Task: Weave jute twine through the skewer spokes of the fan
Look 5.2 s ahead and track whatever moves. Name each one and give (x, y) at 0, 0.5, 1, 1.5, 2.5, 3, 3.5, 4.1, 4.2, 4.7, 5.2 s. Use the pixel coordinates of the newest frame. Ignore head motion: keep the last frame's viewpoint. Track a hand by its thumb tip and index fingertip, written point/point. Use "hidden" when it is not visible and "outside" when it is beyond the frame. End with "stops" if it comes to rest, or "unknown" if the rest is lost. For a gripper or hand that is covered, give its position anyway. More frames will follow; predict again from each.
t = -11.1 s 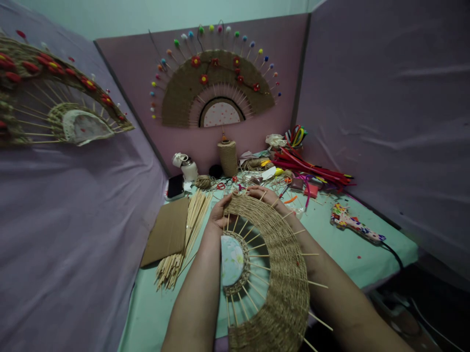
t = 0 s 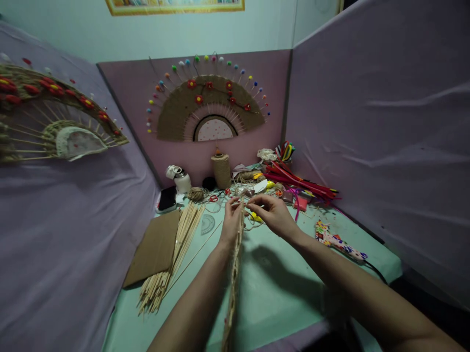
half-woven jute fan with bare skewer spokes: hidden (245, 276) (259, 278) (260, 277) (261, 277) (262, 276) (261, 277) stops

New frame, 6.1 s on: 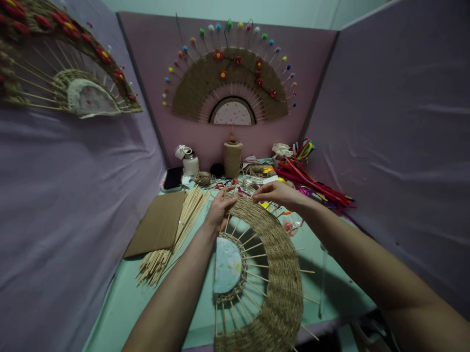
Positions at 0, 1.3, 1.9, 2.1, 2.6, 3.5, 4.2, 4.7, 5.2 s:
right hand: (253, 198)/(253, 200) (253, 200)/(253, 190) (255, 202)/(255, 205) (256, 201)/(257, 203) (252, 198)/(252, 198) (249, 194)/(250, 195) (249, 196)/(257, 200) (258, 186)/(255, 203) (253, 196)/(251, 198)

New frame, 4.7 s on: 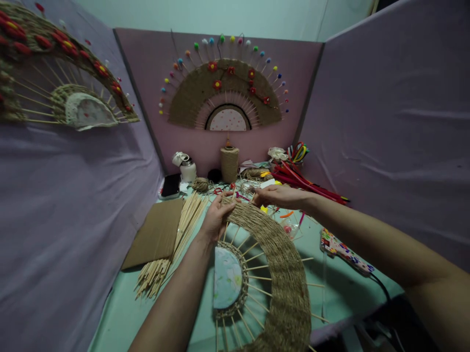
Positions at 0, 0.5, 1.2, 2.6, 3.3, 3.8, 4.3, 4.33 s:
strand of jute twine: (250, 200) (249, 201) (239, 191) (220, 187) (220, 191) (232, 196) (237, 197) (237, 197)
left hand: (236, 204)/(232, 193) (236, 204)/(231, 193) (236, 204)/(232, 193) (234, 203)/(236, 197) (232, 203)/(234, 197) (232, 200)/(236, 201) (230, 196)/(230, 197) (230, 197)/(230, 197)
right hand: (256, 190)/(253, 208) (251, 201)/(249, 203) (244, 188)/(243, 192) (224, 190)/(222, 187) (222, 194)/(220, 196) (237, 200)/(233, 200) (243, 200)/(239, 202) (244, 199)/(240, 201)

